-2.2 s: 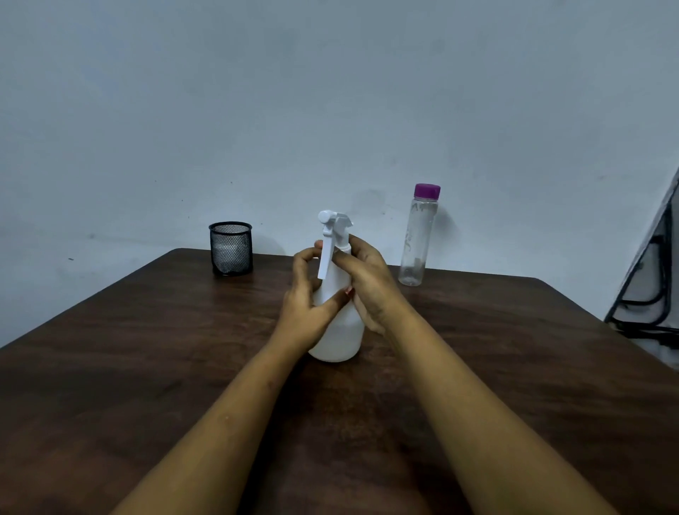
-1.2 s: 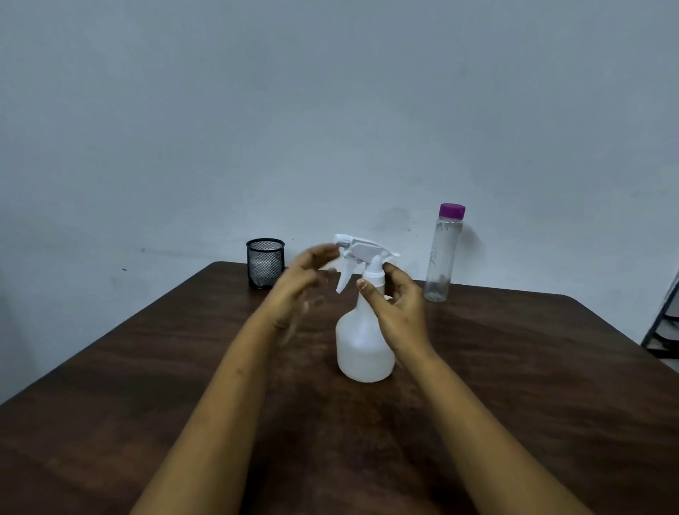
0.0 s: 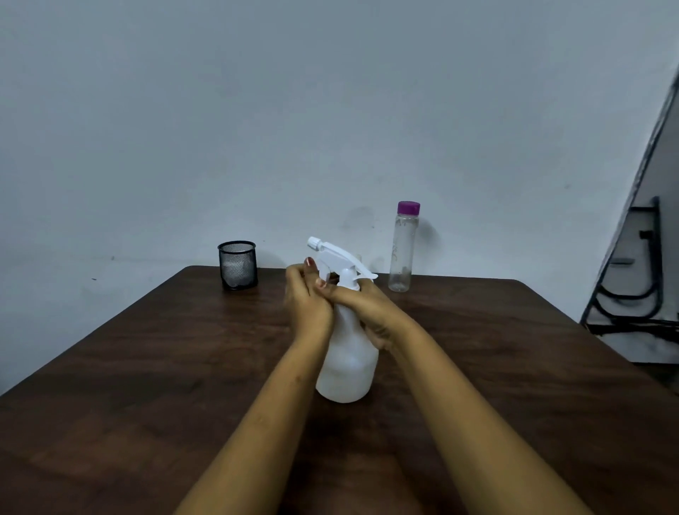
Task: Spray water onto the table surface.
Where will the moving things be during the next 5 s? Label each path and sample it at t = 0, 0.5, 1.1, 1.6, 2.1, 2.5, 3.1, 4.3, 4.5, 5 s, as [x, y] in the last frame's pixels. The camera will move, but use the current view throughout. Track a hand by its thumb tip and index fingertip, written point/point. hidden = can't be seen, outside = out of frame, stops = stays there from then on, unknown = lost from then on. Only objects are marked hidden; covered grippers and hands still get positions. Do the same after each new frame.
white plastic trigger spray bottle: [346, 340] [534, 371] outside outside outside [678, 425] [666, 420] [661, 412] [650, 394] [653, 400]
small white nozzle cap: [314, 243] [472, 254] [578, 320] [582, 315] [588, 309] [573, 311] [561, 316] [563, 293] [582, 270] [605, 273]
left hand: [307, 257]/[319, 271] [418, 304]/[417, 301] [481, 355]/[477, 348] [492, 353]/[488, 345] [509, 335]/[516, 330] [497, 351]/[506, 348] [481, 370]/[492, 369] [504, 336]/[517, 329] [550, 276]/[554, 249] [615, 258]/[625, 275]
right hand: [313, 284]/[309, 280] [474, 290]/[472, 281] [586, 305]/[574, 324] [592, 303]/[581, 321] [604, 296]/[587, 315] [584, 307]/[577, 326] [566, 308]/[561, 327] [577, 286]/[559, 297] [605, 273]/[580, 271] [640, 290]/[597, 296]

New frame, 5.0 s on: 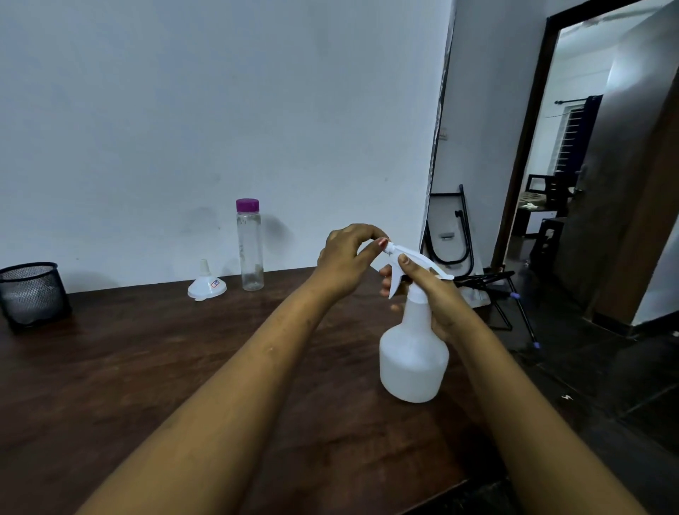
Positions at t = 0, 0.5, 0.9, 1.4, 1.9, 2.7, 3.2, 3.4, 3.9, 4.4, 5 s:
white plastic trigger spray bottle: [415, 339] [418, 341] [452, 353] [442, 352] [449, 347] [445, 347] [434, 346] stops
small white nozzle cap: [386, 246] [386, 244] [385, 276] [383, 334] [383, 334] [373, 272] [395, 253] [396, 255] [401, 253] [393, 253] [392, 253]
left hand: [384, 233]/[392, 246] [358, 232]/[369, 270] [315, 314]/[313, 327] [317, 330]/[313, 337] [367, 332]/[373, 313] [378, 277]/[368, 271] [396, 252]/[398, 250] [402, 238]/[400, 261] [409, 257]/[409, 245] [395, 233]/[391, 268] [384, 244]/[392, 233]
right hand: [397, 256]/[379, 266] [398, 246]/[384, 246] [384, 264]/[379, 278] [370, 273]/[374, 293] [402, 251]/[393, 263] [417, 246]/[395, 260] [415, 249]/[389, 267] [415, 253]/[390, 270] [415, 251]/[391, 270] [413, 253]/[386, 266] [408, 249]/[383, 252]

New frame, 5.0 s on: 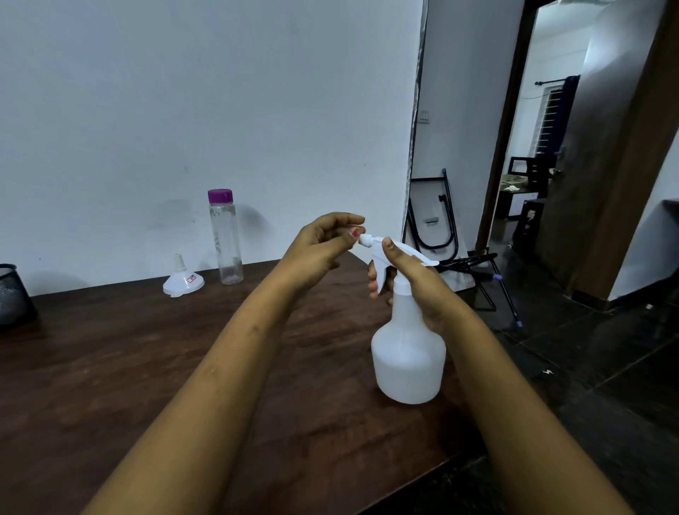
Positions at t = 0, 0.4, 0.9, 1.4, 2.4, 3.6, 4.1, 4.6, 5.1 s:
white plastic trigger spray bottle: [407, 334] [437, 346] [428, 343] [422, 341] [415, 345] [420, 351] stops
small white nozzle cap: [365, 240] [373, 259] [362, 266] [357, 264] [342, 276] [339, 286] [336, 286] [342, 273] [344, 271]
left hand: [357, 231]/[365, 219] [318, 308]/[320, 311] [311, 319]/[313, 322] [311, 318]/[312, 320] [311, 319]/[313, 316] [310, 323]/[310, 315] [319, 306]/[325, 293] [345, 267]/[356, 268] [349, 244]/[343, 285]
right hand: [381, 235]/[357, 239] [376, 244]/[368, 258] [364, 253]/[361, 270] [360, 250]/[359, 271] [347, 259]/[345, 279] [343, 271]/[342, 289] [338, 268]/[336, 285] [350, 256]/[346, 286] [351, 252]/[345, 286]

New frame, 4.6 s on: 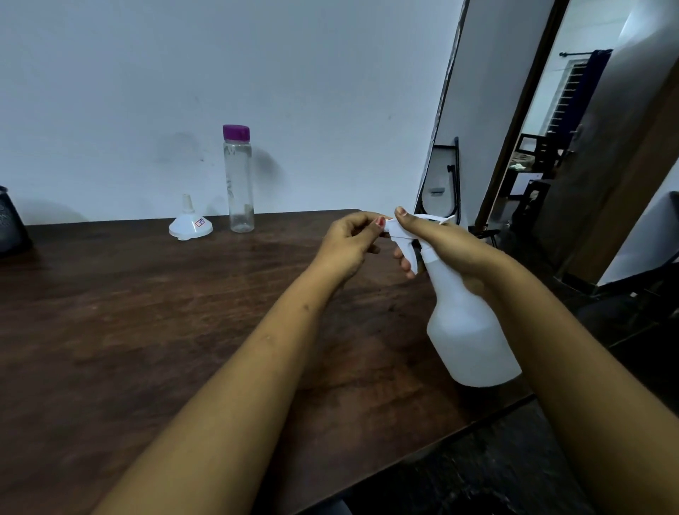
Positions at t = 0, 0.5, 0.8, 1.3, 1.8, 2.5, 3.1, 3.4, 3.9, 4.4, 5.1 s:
white plastic trigger spray bottle: [462, 314] [463, 313] [456, 313] [451, 311] [455, 314] [521, 370] [524, 370] [524, 371] [520, 373] [517, 362] [513, 368]
small white nozzle cap: [382, 224] [385, 222] [380, 224] [377, 229] [381, 230] [424, 274] [422, 276] [420, 277] [412, 283] [425, 264] [411, 280]
left hand: [381, 219]/[393, 222] [388, 195]/[379, 237] [352, 197]/[366, 250] [324, 248]/[320, 269] [329, 254]/[322, 271] [350, 287]/[348, 290] [349, 292]/[344, 291] [349, 292]/[344, 291] [349, 291]/[344, 290] [346, 291]/[343, 290] [357, 294]/[353, 295]
right hand: [393, 207]/[383, 239] [397, 201]/[384, 238] [392, 202]/[374, 222] [383, 211]/[370, 229] [385, 215]/[374, 231] [427, 254]/[419, 275] [426, 261]/[416, 281] [422, 265]/[417, 287] [410, 268]/[403, 284] [429, 247]/[421, 272] [411, 262]/[405, 281]

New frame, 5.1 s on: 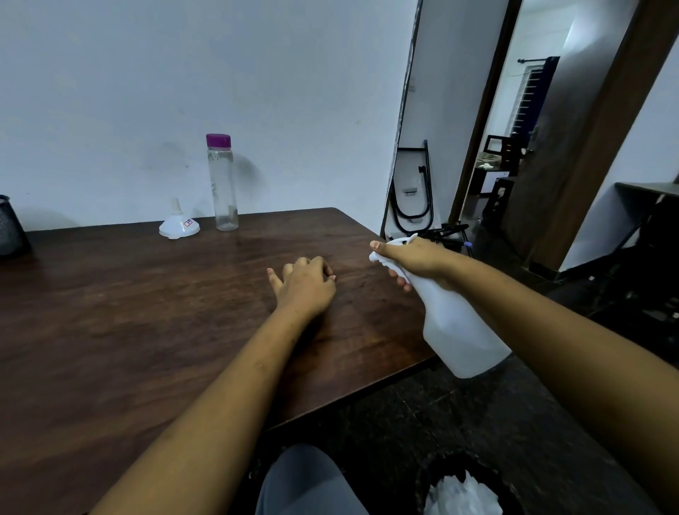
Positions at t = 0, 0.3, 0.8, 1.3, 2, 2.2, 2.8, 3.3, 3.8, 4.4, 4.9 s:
white plastic trigger spray bottle: [454, 317] [452, 270] [440, 288] [440, 292] [433, 288] [434, 288] [397, 311] [383, 315] [367, 313] [364, 309] [370, 298]
small white nozzle cap: [373, 256] [385, 198] [382, 216] [383, 227] [364, 243] [372, 237] [360, 244] [361, 246] [361, 240] [364, 231] [366, 223]
left hand: [331, 272]/[328, 274] [326, 264]/[324, 266] [325, 264]/[324, 265] [327, 268]/[325, 266] [317, 255]/[317, 240] [325, 253]/[322, 236] [314, 249]/[313, 238] [321, 244]/[324, 236] [314, 235]/[318, 232] stops
right hand: [371, 240]/[369, 258] [386, 180]/[382, 213] [382, 211]/[391, 243] [380, 220]/[382, 237] [366, 228]/[365, 256] [373, 221]/[368, 243] [364, 227]/[359, 251] [362, 234]/[358, 254] [361, 230]/[355, 255] [360, 229]/[353, 247] [364, 217]/[364, 231]

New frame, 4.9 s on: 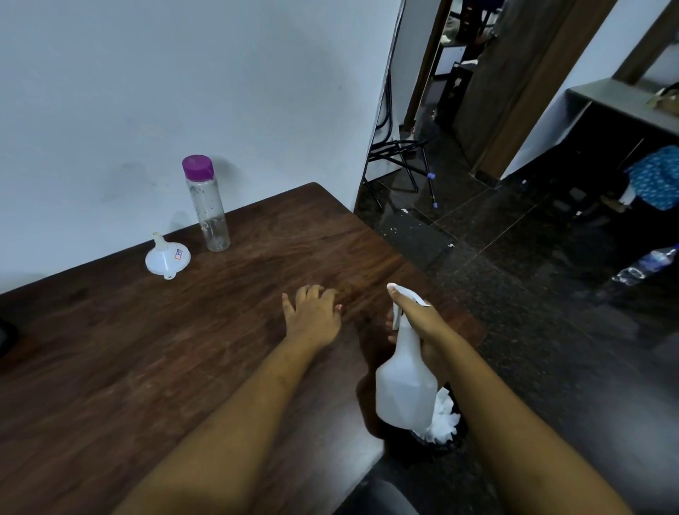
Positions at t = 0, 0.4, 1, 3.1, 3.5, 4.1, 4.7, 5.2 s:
white plastic trigger spray bottle: [406, 372] [416, 325] [396, 328] [378, 338] [414, 352] [457, 369] [458, 367] [453, 360]
small white nozzle cap: [390, 287] [418, 257] [379, 250] hidden hidden [412, 295] [408, 293] [398, 286]
left hand: [339, 302]/[336, 288] [359, 290]/[359, 274] [357, 279]/[366, 268] [350, 220]/[341, 261] [325, 269]/[335, 300] [333, 300]/[329, 319] stops
right hand: [391, 288]/[385, 288] [412, 273]/[404, 281] [381, 266]/[377, 273] [348, 261]/[341, 282] unknown

